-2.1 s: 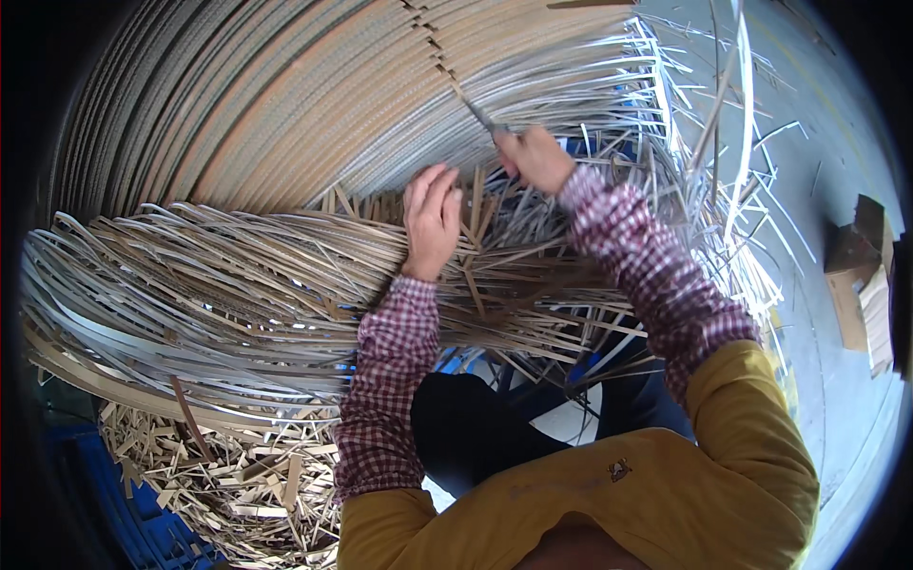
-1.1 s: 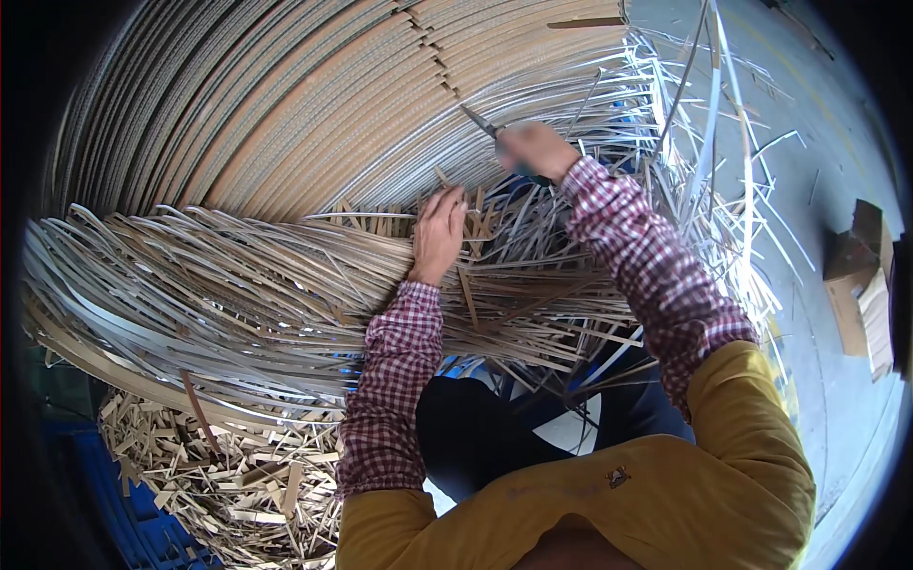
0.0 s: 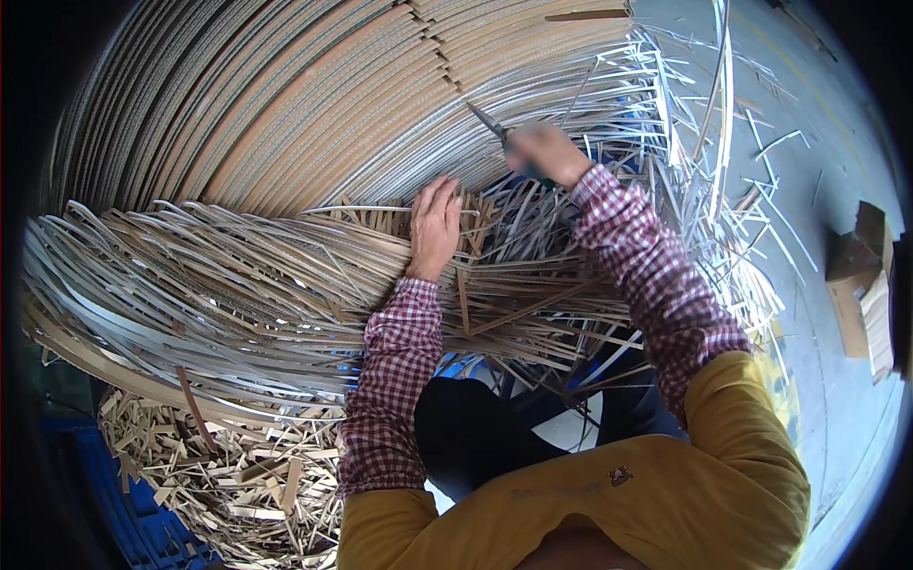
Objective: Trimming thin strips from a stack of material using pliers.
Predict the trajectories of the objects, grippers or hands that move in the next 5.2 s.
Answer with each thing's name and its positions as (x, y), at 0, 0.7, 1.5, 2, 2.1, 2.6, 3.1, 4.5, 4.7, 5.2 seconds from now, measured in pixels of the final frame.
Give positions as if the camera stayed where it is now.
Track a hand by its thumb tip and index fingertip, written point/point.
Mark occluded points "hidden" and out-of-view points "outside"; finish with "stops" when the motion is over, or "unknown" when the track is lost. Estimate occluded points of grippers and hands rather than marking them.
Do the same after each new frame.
green-handled pliers: (508, 140) (540, 244) (541, 195) (514, 164) (547, 244) (508, 129) (546, 253) (534, 180) (509, 133) (502, 132)
left hand: (460, 197)/(458, 179) (482, 222)/(483, 207) (480, 212)/(474, 219) (478, 210)/(478, 192) (478, 205)/(475, 180) (478, 211)/(475, 209) (483, 207)/(485, 194) (483, 229)/(481, 218) (481, 226)/(477, 216) (479, 214)/(476, 202)
right hand: (509, 132)/(517, 162) (542, 238)/(560, 262) (534, 196)/(549, 224) (508, 177)/(515, 185) (532, 222)/(531, 213) (498, 123)/(517, 155) (542, 257)/(553, 270) (537, 177)/(548, 204) (503, 120)/(509, 150) (496, 134)/(508, 163)

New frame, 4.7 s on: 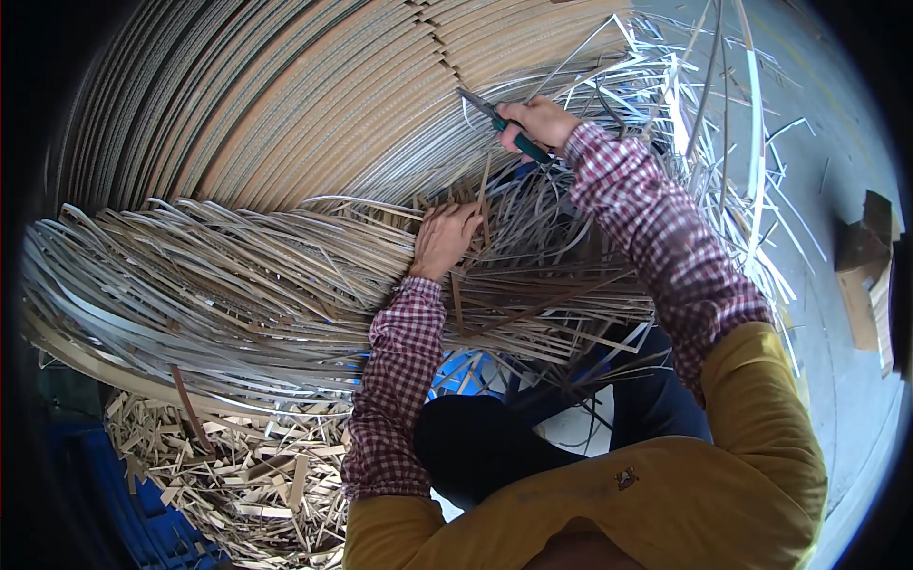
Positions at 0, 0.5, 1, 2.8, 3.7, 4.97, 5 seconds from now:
green-handled pliers: (502, 123) (495, 122) (498, 125) (490, 155) (541, 242) (508, 138) (510, 133)
left hand: (477, 219)/(473, 210) (474, 206)/(471, 194) (436, 174)/(436, 163) (439, 181)/(437, 160) (489, 197)/(490, 178) (454, 201)/(455, 195) (460, 200)/(460, 194)
right hand: (496, 110)/(503, 140) (489, 124)/(502, 153) (490, 111)/(494, 131) (503, 144)/(502, 183) (548, 234)/(560, 260) (508, 137)/(516, 169) (506, 127)/(517, 160)

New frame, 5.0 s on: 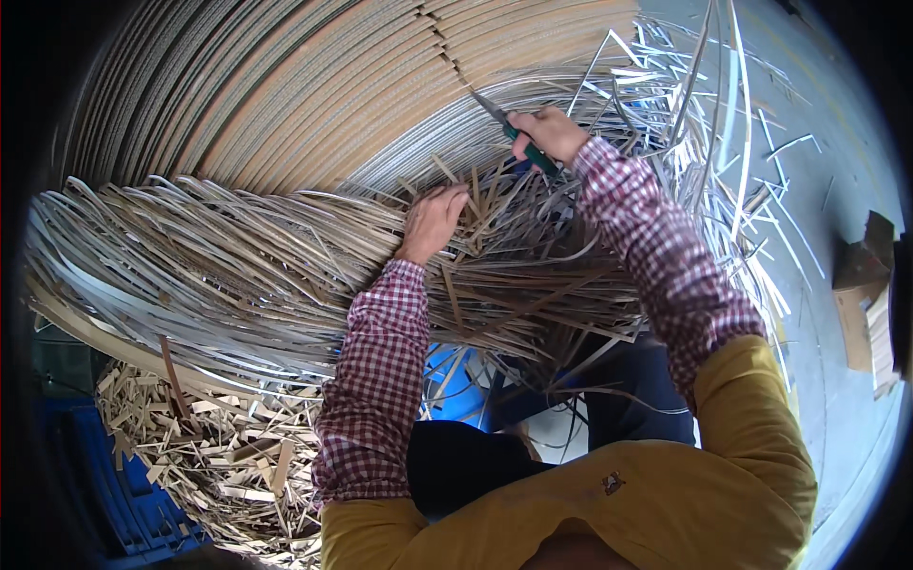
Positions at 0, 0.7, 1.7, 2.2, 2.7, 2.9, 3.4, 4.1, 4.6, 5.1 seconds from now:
green-handled pliers: (509, 127) (541, 211) (550, 149) (516, 131) (535, 150) (522, 129) (536, 165) (560, 249) (526, 127) (524, 132)
left hand: (456, 192)/(457, 186) (474, 201)/(475, 186) (495, 219)/(493, 203) (489, 181)/(489, 162) (491, 220)/(486, 209) (492, 213)/(489, 199) (492, 209)/(492, 208) (515, 207)/(517, 190) (501, 206)/(501, 205) (504, 207)/(502, 207)
right hand: (505, 121)/(515, 155) (543, 202)/(553, 228) (555, 176)/(550, 180) (508, 145)/(520, 155) (534, 168)/(539, 179) (513, 140)/(521, 157) (539, 185)/(546, 196) (563, 259)/(563, 254) (516, 135)/(528, 155) (512, 134)/(523, 157)

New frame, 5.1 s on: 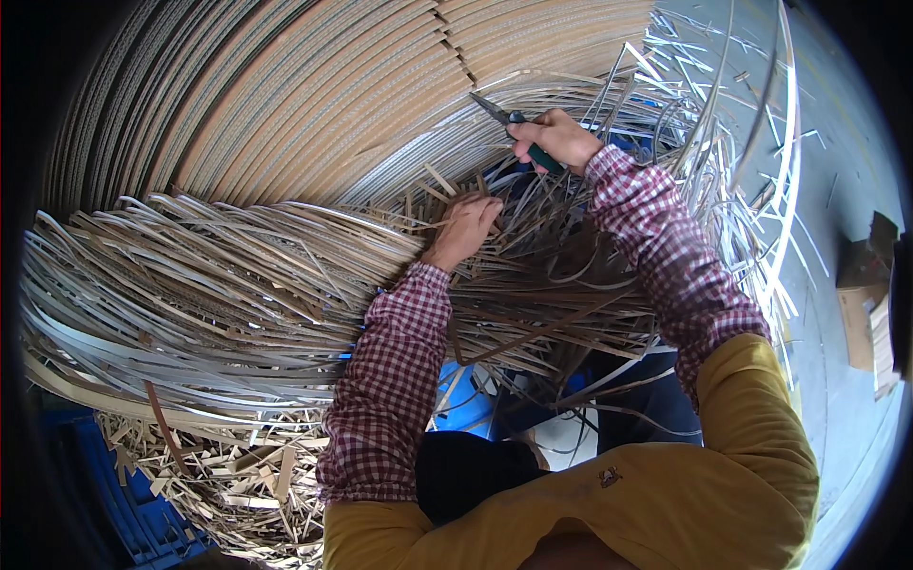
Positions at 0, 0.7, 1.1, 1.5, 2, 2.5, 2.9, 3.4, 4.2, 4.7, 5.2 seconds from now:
green-handled pliers: (518, 125) (547, 246) (513, 108) (500, 110) (522, 133) (550, 144) (514, 129) (540, 151) (537, 173) (513, 133) (556, 221)
short brown cardboard strip: hidden hidden hidden hidden (476, 116) (489, 121) (462, 205) hidden hidden hidden hidden
left hand: (498, 205)/(496, 204) (485, 197)/(487, 187) (483, 199)/(482, 200) (469, 188)/(472, 175) (484, 207)/(476, 215) (492, 112)/(506, 125) (466, 192)/(454, 201) (489, 200)/(485, 208) (480, 177)/(483, 170) (475, 173)/(475, 161) (516, 190)/(519, 162)
right hand: (505, 128)/(517, 152) (556, 252)/(561, 259) (502, 112)/(515, 138) (491, 142)/(502, 154) (513, 146)/(528, 161) (544, 158)/(547, 173) (504, 145)/(517, 161) (538, 169)/(547, 184) (543, 194)/(549, 208) (502, 141)/(507, 157) (555, 238)/(553, 236)

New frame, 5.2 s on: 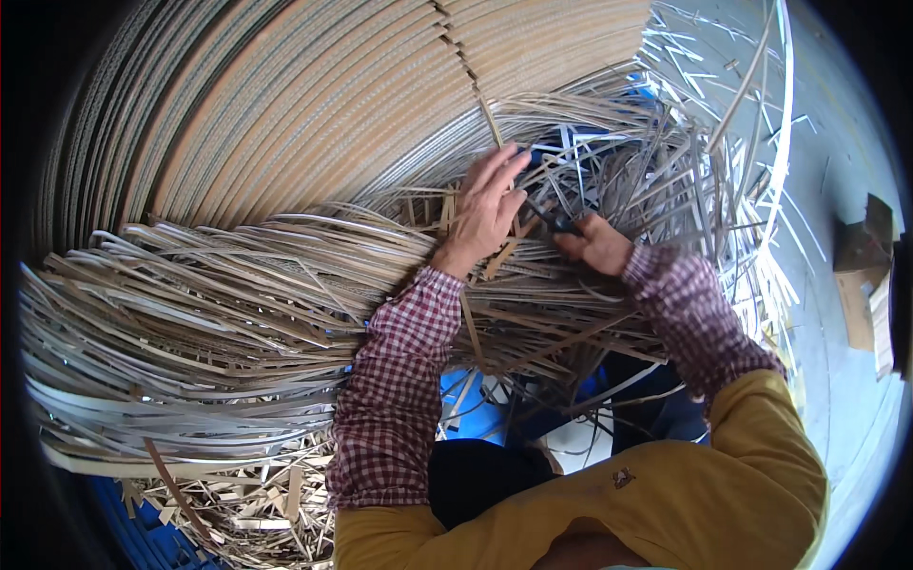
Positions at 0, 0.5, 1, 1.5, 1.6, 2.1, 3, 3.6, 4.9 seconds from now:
green-handled pliers: (558, 222) (531, 134) (511, 133) (537, 151) (524, 140) (554, 208) (566, 240) (522, 136) (546, 139)
left hand: (518, 194)/(519, 164) (515, 221)/(511, 227) (507, 203)/(504, 201) (490, 201)/(484, 215) (492, 200)/(483, 215) (481, 186)/(483, 176) (504, 196)/(505, 186) (498, 190)/(496, 181) (499, 209)/(493, 209)
right hand: (557, 240)/(555, 238) (522, 149)/(535, 163) (511, 146)/(523, 166) (530, 168)/(540, 182) (515, 153)/(527, 166) (550, 225)/(554, 228) (565, 241)/(570, 245) (509, 148)/(518, 158) (532, 151)/(550, 173)

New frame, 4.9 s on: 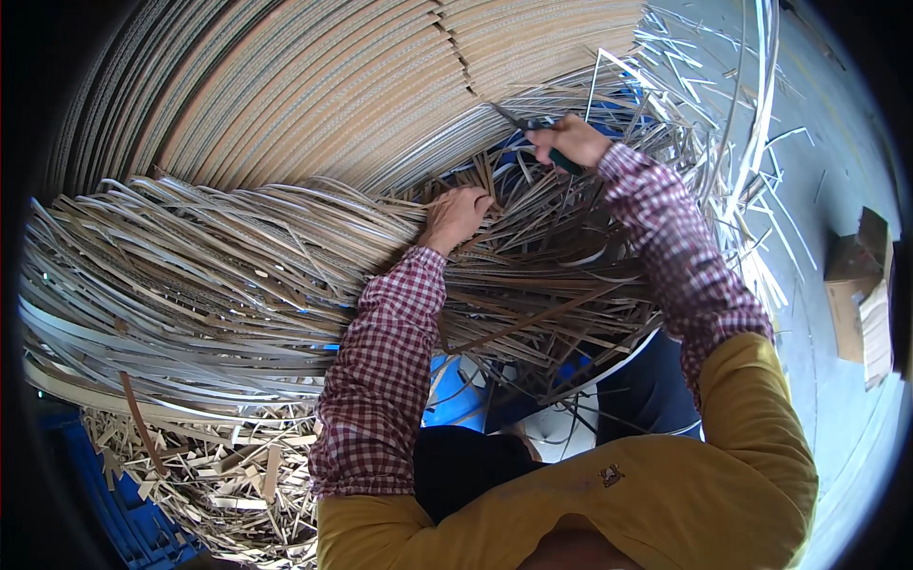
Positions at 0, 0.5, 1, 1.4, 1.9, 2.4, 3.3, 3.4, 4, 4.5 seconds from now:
green-handled pliers: (536, 130) (510, 133) (519, 133) (551, 228) (507, 135) (505, 136) (510, 137) stops
left hand: (488, 199)/(482, 199) (484, 184)/(479, 172) (489, 195)/(486, 194) (498, 203)/(494, 196) (493, 201)/(488, 196) (492, 201)/(487, 194) (493, 198)/(491, 196) (493, 194)/(491, 188) (498, 196)/(489, 208) (500, 195)/(490, 202)
right hand: (522, 141)/(539, 163) (506, 156)/(518, 168) (508, 138)/(521, 158) (550, 236)/(561, 247) (499, 138)/(511, 160) (496, 139)/(500, 155) (497, 148)/(503, 158) (501, 152)/(508, 157) (513, 146)/(523, 162) (499, 144)/(511, 162)

